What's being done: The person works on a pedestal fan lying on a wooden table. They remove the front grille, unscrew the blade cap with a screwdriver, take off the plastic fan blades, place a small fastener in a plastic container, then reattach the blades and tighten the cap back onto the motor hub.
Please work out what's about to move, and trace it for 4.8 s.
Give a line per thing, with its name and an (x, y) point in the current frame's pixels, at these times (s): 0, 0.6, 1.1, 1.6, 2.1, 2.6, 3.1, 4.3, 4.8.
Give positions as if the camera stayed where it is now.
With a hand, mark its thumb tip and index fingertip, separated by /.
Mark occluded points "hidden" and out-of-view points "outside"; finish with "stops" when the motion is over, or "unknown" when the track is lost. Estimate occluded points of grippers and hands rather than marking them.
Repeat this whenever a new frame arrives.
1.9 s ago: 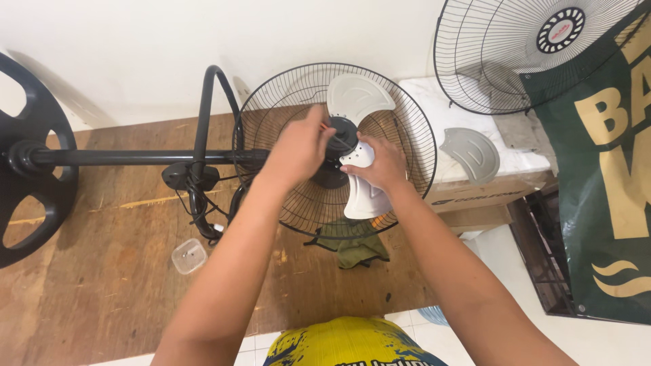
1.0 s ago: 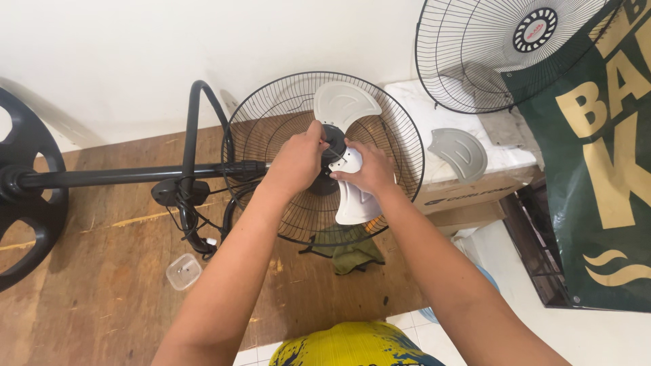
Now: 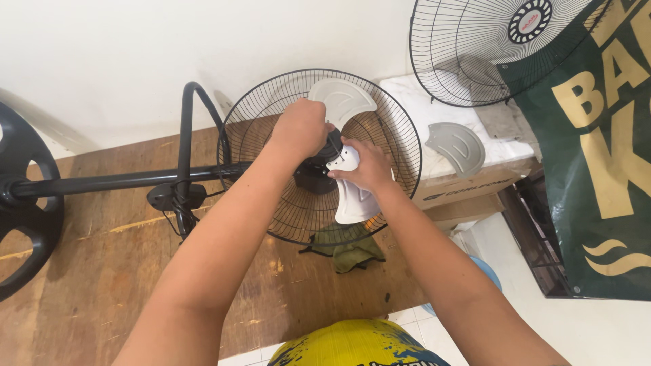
orange-handled screwdriver: (332, 141) hidden hidden hidden hidden hidden (313, 145) (337, 190) (337, 190)
light grey fan blade: (355, 190) (355, 190) (355, 190) (353, 189) (353, 189) (354, 189) (352, 189) (360, 173) (360, 173)
left hand: (330, 129)/(315, 126) (330, 122)/(311, 112) (344, 110)/(326, 129) (350, 115)/(334, 104) (348, 111)/(337, 108) (334, 116)/(322, 123) (301, 125)/(294, 147) (290, 203)/(291, 190) (232, 248)/(220, 236)
right hand: (331, 178)/(344, 140) (331, 178)/(344, 140) (330, 178)/(347, 142) (329, 178)/(347, 142) (329, 177)/(346, 139) (329, 176)/(345, 141) (339, 164)/(346, 158) (282, 187)/(289, 190) (228, 244)/(229, 235)

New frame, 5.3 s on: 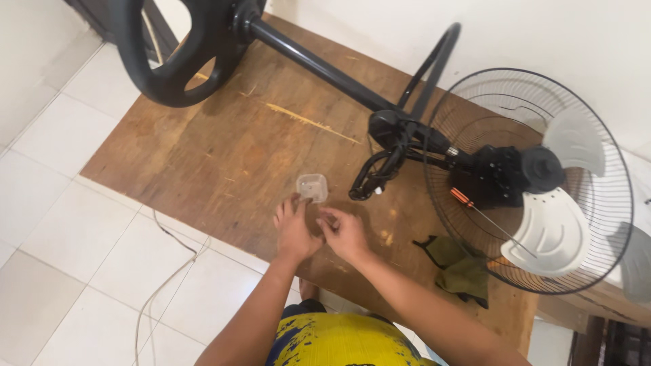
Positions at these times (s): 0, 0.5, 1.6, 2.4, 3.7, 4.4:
orange-handled screwdriver: (484, 216) (484, 216) (458, 208) (457, 183) (490, 164) (501, 160)
light grey fan blade: (551, 232) (551, 232) (551, 232) (520, 234) stops
left hand: (321, 232)/(309, 199) (319, 223)/(298, 180) (467, 222)/(478, 209) (489, 196)/(495, 188) (548, 180)/(539, 167) (560, 175)/(551, 164)
right hand: (318, 221)/(320, 210) (305, 191)/(306, 178) (519, 220)/(529, 214) (502, 210)/(537, 176) stops

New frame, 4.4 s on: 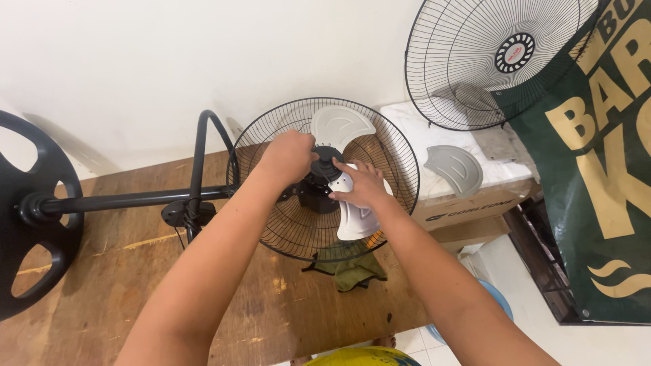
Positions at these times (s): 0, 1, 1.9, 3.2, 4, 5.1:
orange-handled screwdriver: (316, 163) hidden hidden (306, 210) (304, 213) (299, 209)
light grey fan blade: (359, 204) (357, 205) (359, 205) (386, 205) (360, 214) (348, 208)
left hand: (315, 157)/(305, 154) (336, 141)/(314, 157) (336, 155)/(322, 161) (296, 207)/(296, 203) (322, 214)/(327, 215) (316, 218)/(323, 222)
right hand: (329, 199)/(331, 159) (335, 206)/(334, 161) (337, 206)/(335, 161) (362, 203)/(358, 149) (342, 234)/(306, 199) (326, 222)/(329, 220)

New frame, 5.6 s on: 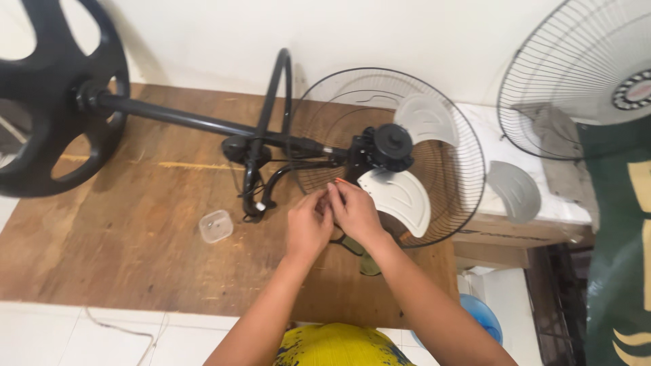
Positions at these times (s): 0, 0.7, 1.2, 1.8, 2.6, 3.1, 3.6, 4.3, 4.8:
light grey fan blade: (400, 199) (400, 199) (400, 199) (400, 199) (379, 196) (450, 196) (526, 186) (514, 186) (511, 186)
left hand: (328, 203)/(325, 191) (232, 256)/(217, 240) (226, 245)/(208, 229) (295, 232)/(288, 228) (369, 205)/(344, 196) (441, 205)/(412, 185) (533, 204)/(510, 168) (519, 200)/(484, 159) (520, 205)/(489, 167)
right hand: (329, 187)/(333, 198) (216, 240)/(218, 238) (215, 219)/(213, 212) (330, 207)/(336, 201) (382, 225)/(414, 173) (448, 229)/(484, 180) (517, 209)/(560, 186) (509, 202)/(551, 185) (504, 212)/(547, 185)

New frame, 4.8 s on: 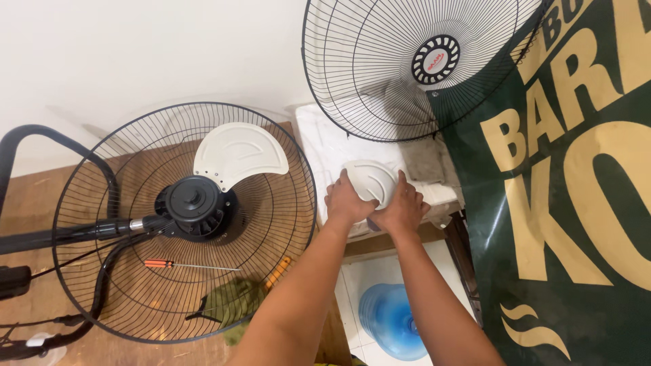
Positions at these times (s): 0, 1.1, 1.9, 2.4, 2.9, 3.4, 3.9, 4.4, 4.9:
orange-handled screwdriver: (187, 265) (187, 265) (176, 266) (88, 237) (144, 207) (150, 204) (152, 204) (156, 204) hidden
light grey fan blade: (239, 154) (239, 154) (256, 186) (248, 239) (245, 244) stops
left hand: (377, 205)/(341, 170) (259, 208)/(252, 210) (167, 267)/(167, 260) (95, 234)/(81, 230) (143, 205)/(134, 199) (146, 196)/(137, 189) (147, 196)/(140, 191) (141, 190)/(133, 188) (167, 189)/(162, 176)
right hand: (369, 215)/(403, 172) (294, 168)/(301, 163) (233, 199)/(243, 184) (214, 227)/(233, 188) (208, 230)/(232, 192) stops

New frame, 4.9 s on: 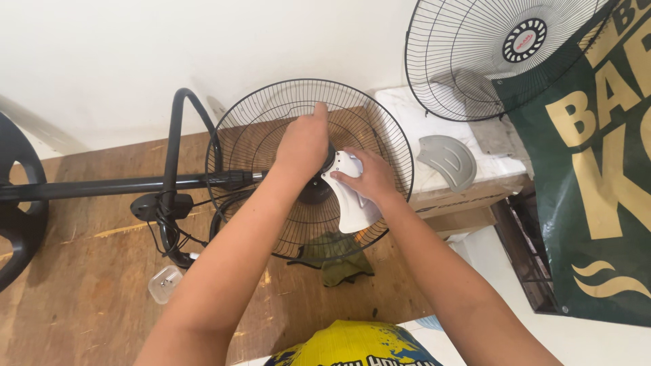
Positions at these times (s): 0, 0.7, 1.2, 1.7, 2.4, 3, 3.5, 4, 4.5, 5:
orange-handled screwdriver: hidden hidden hidden hidden hidden hidden hidden (306, 147) (288, 201) (302, 207)
left hand: (320, 131)/(319, 120) (334, 122)/(325, 127) (340, 111)/(327, 124) (345, 117)/(337, 98) (341, 113)/(328, 100) (333, 119)/(318, 115) (344, 111)/(329, 107) (300, 137)/(293, 141) (271, 210)/(270, 206) (290, 212)/(294, 204)
right hand: (332, 177)/(346, 150) (332, 176)/(347, 149) (332, 175)/(347, 149) (331, 177)/(347, 149) (333, 175)/(347, 150) (338, 161)/(342, 147) (338, 160)/(342, 149) (340, 155)/(342, 151) (345, 142)/(349, 139) (324, 196)/(325, 190)

